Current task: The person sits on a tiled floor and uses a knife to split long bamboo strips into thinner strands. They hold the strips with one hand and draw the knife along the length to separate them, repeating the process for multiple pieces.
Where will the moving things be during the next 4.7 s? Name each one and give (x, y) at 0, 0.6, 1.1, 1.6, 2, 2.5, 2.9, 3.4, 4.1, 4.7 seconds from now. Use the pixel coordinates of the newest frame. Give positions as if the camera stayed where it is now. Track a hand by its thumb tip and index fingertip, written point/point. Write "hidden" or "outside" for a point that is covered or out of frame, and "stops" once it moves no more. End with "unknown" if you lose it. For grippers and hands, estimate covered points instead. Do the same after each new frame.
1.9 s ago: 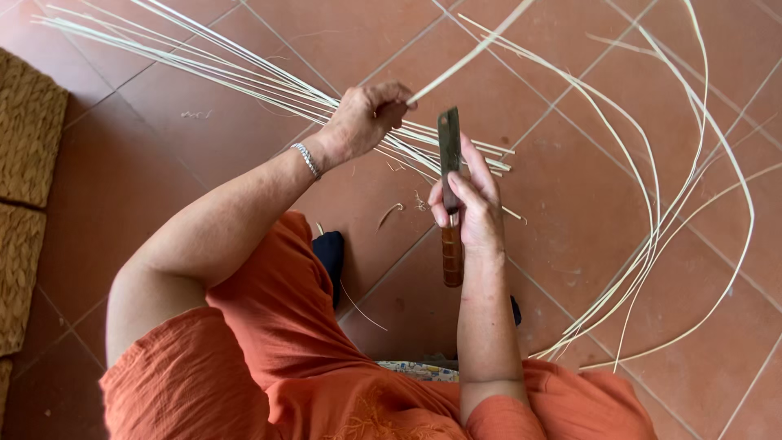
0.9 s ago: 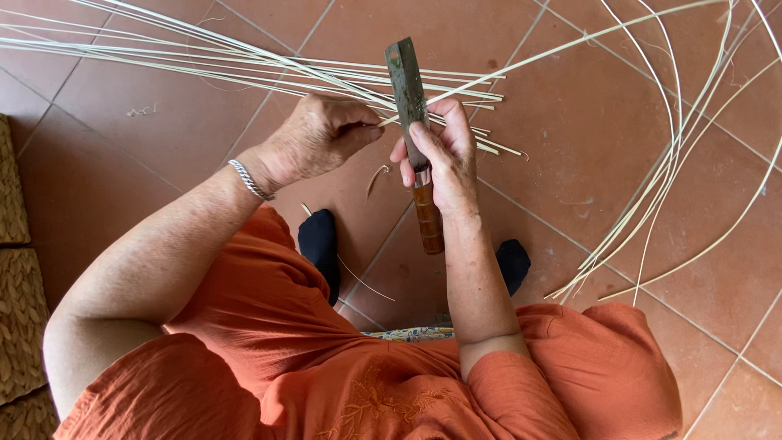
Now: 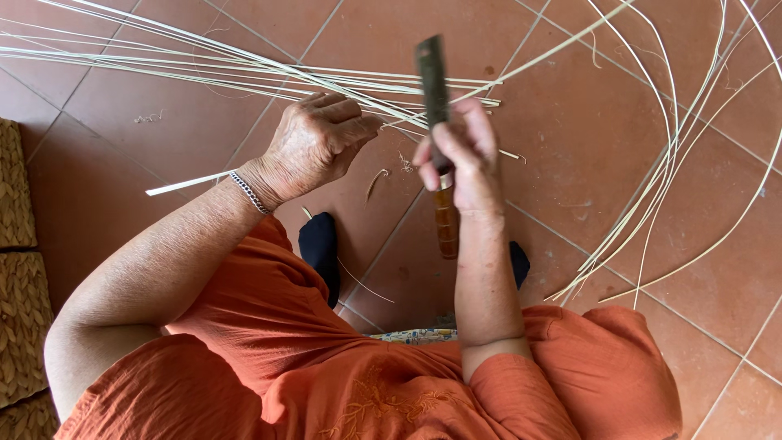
knife with wooden handle: (441, 153) (429, 154) (404, 166) (464, 148) (490, 143) (497, 143) (430, 153) (453, 150) (477, 145) (487, 146)
long thin bamboo strip: (470, 94) (455, 99) (437, 114) (420, 116) (424, 116) (416, 115) (452, 111) (430, 121) stops
left hand: (374, 134)/(376, 125) (364, 131)/(379, 118) (378, 138)/(384, 125) (339, 132)/(345, 126) (328, 130)/(332, 125) (312, 127)/(317, 121) (377, 143)/(384, 134) (374, 143)/(378, 140) (330, 135)/(343, 129) (340, 138)/(344, 137)
right hand: (439, 122)/(443, 108) (426, 125)/(430, 119) (402, 138)/(401, 126) (468, 117)/(466, 118) (502, 113)/(496, 112) (510, 110)/(505, 113) (431, 124)/(432, 126) (457, 119)/(454, 119) (486, 111)/(481, 114) (494, 112)/(492, 113)

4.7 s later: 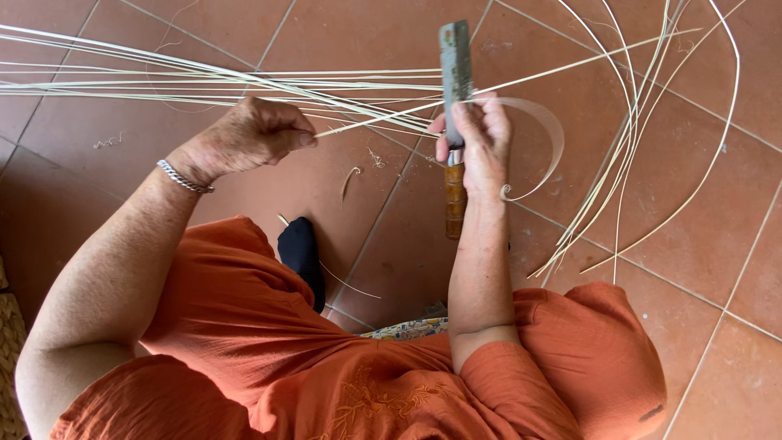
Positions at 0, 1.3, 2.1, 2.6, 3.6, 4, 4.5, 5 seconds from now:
knife with wooden handle: (456, 134) (517, 149) (513, 146) (535, 155) (424, 149) (442, 136) (447, 134) (399, 150)
long thin bamboo strip: (391, 116) (344, 48) (344, 80) (120, 63) (306, 45) (450, 72) (405, 78) (383, 102)
left hand: (310, 143)/(314, 141) (262, 74)/(261, 79) (263, 97)/(262, 97) (85, 6)/(97, 14) (233, 32)/(239, 39) (317, 83)/(325, 118) (352, 112)/(363, 102) (353, 126)/(367, 112)
right hand: (458, 100)/(457, 102) (548, 118)/(534, 82) (544, 115)/(544, 79) (565, 128)/(604, 132) (432, 120)/(409, 79) (456, 100)/(448, 62) (459, 105)/(448, 51) (393, 127)/(393, 80)

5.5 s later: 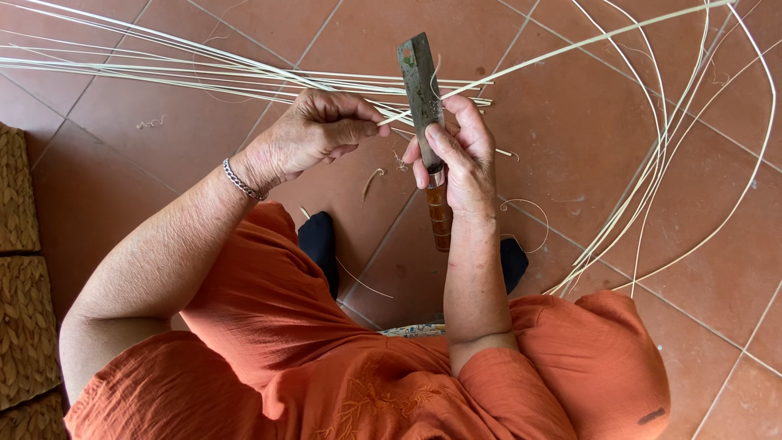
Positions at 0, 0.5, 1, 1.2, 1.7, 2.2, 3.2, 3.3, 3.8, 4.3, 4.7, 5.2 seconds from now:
knife with wooden handle: (431, 147) (407, 156) (424, 151) (473, 135) (411, 156) (427, 149) (448, 144) (450, 143) (469, 133) (395, 161) (415, 153) (467, 138)
long thin bamboo strip: (446, 97) (423, 108) (436, 109) (431, 110) (423, 110) (414, 118) (399, 121) (407, 118) (387, 102) (403, 112) (398, 124) (384, 121)
left hand: (372, 129)/(385, 126) (381, 131)/(390, 136) (379, 134)/(388, 136) (356, 136)/(364, 135) (363, 137)/(372, 134) (358, 142)/(369, 141) (348, 137)/(358, 134) (342, 136)/(351, 134) (327, 125)/(334, 129) (366, 126)/(375, 137) (362, 135)/(370, 143) (326, 135)/(336, 141)
right hand: (433, 123)/(431, 101) (404, 132)/(401, 118) (426, 128)/(423, 118) (483, 107)/(480, 106) (410, 129)/(408, 116) (427, 122)/(432, 117) (456, 114)/(453, 109) (460, 116)/(459, 110) (481, 107)/(481, 68) (391, 136)/(386, 103) (414, 129)/(410, 119) (477, 112)/(479, 108)

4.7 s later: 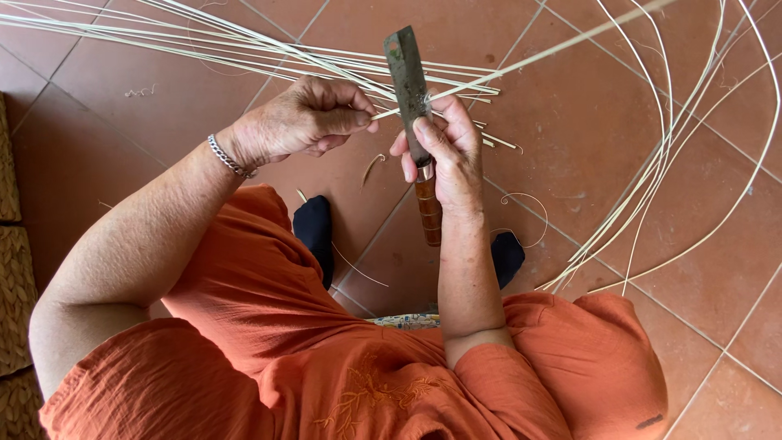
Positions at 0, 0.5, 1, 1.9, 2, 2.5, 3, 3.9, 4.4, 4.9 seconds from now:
knife with wooden handle: (420, 142) (474, 129) (412, 143) (462, 132) (484, 129) (422, 136) (471, 128) (455, 155) (470, 142) (492, 184)
long thin bamboo strip: (403, 110) (388, 107) (387, 116) (354, 118) (336, 112) (277, 139) (263, 137) (429, 20) (659, 196) hidden
left hand: (366, 121)/(374, 129) (328, 119)/(338, 125) (385, 123)/(392, 116) (349, 123)/(358, 119) (333, 117)/(345, 115) (365, 123)/(371, 113) (350, 121)/(355, 118) (451, 63)/(462, 72) (658, 150)/(671, 157) (405, 82)/(401, 85)
right hand: (421, 116)/(416, 106) (486, 101)/(488, 97) (413, 119)/(416, 107) (475, 109)/(475, 94) (492, 101)/(494, 96) (429, 108)/(431, 104) (482, 101)/(480, 99) (472, 124)/(468, 119) (484, 112)/(477, 117) (513, 146)/(502, 145)

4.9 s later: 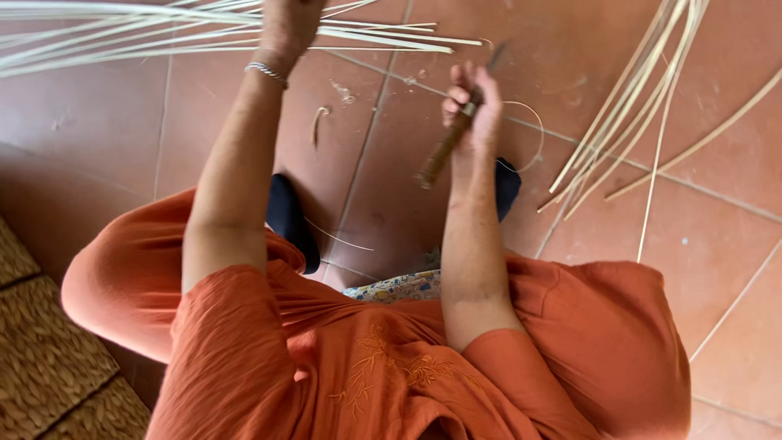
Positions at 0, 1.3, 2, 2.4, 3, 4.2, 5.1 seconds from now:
knife with wooden handle: (463, 119) (474, 148) (367, 203) (347, 222) (347, 235) (351, 230) (356, 205)
long pale bamboo strip: hidden (36, 88) outside outside outside outside outside
left hand: outside/(322, 6) (281, 25)/(282, 24) (274, 116)/(285, 102) (264, 163)/(271, 152) (266, 195)/(270, 179) (265, 195)/(272, 177) (282, 185)/(291, 178)
right hand: (481, 62)/(468, 62) (530, 129)/(487, 74) (383, 162)/(309, 115) (369, 205)/(296, 133) (371, 223)/(294, 158) (377, 226)/(297, 157) (391, 183)/(299, 150)

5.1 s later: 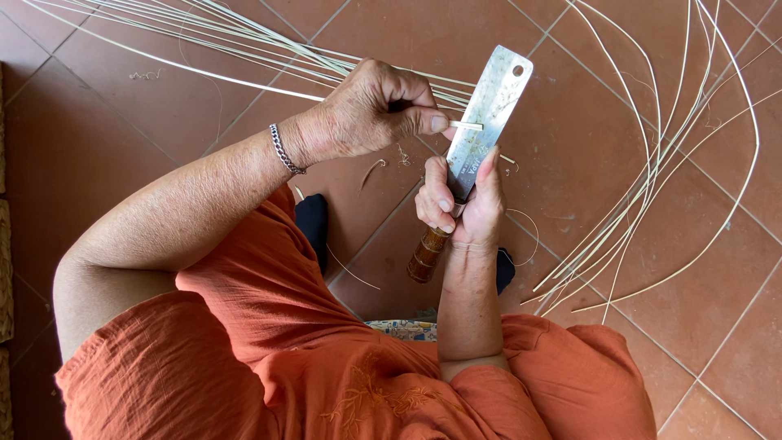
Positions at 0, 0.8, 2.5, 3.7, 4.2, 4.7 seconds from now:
knife with wooden handle: (467, 169) (475, 165) (522, 160) (460, 143) (522, 154) (560, 152)
long pale bamboo strip: (195, 70) (208, 54) (257, 65) (286, 94) (338, 69) (412, 69)
left hand: (444, 126)/(443, 129) (455, 123)/(459, 99) outside (475, 64)/(474, 66) unknown
right hand: (507, 154)/(444, 120) (516, 137)/(459, 120) (562, 133)/(532, 99) (497, 108)/(448, 103) (557, 124)/(523, 106) (605, 134)/(568, 96)

